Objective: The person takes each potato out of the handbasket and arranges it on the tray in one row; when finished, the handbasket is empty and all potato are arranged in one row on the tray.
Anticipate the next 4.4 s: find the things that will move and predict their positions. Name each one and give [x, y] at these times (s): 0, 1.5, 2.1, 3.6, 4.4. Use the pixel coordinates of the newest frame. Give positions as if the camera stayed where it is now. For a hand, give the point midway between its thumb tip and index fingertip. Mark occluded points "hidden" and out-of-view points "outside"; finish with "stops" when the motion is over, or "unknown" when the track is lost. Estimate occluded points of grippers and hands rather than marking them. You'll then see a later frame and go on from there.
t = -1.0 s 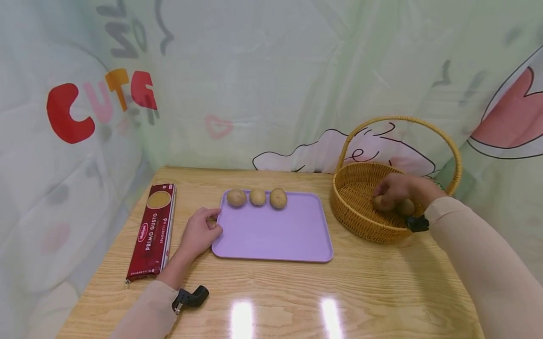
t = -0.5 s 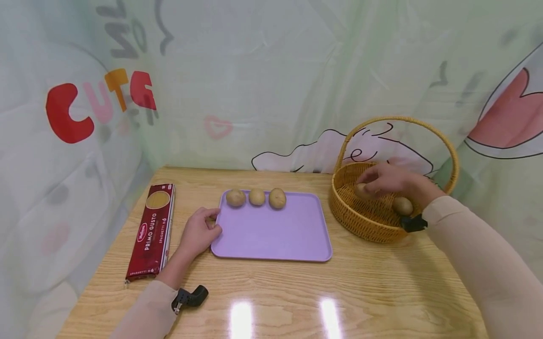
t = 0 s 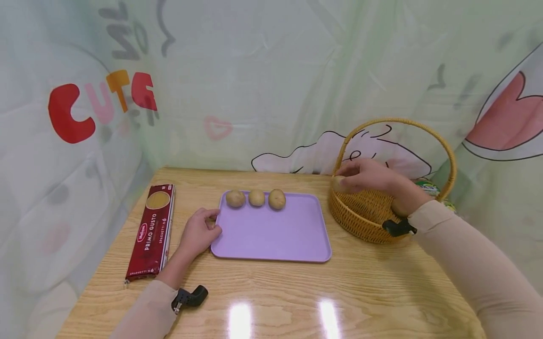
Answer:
small brown potato: [339, 184] [287, 198] [284, 200] [288, 206] [288, 206]
right hand: [349, 180] [295, 199] [292, 199] [329, 186] [375, 180]

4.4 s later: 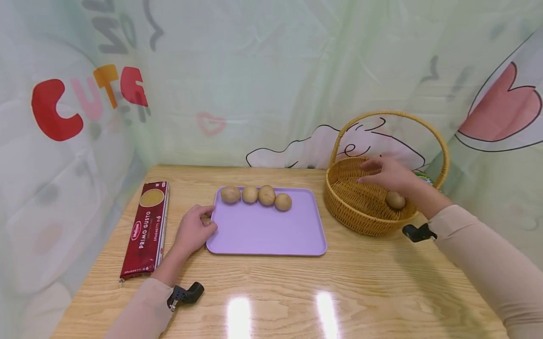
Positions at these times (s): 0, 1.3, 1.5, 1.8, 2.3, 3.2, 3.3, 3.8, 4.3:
small brown potato: [395, 200] [385, 199] [384, 198] [380, 196] [370, 186] [331, 181] [330, 179] [308, 187] [298, 198]
right hand: [370, 174] [392, 197] [391, 196] [385, 192] [377, 183] [339, 182] [337, 180] [317, 186] [306, 194]

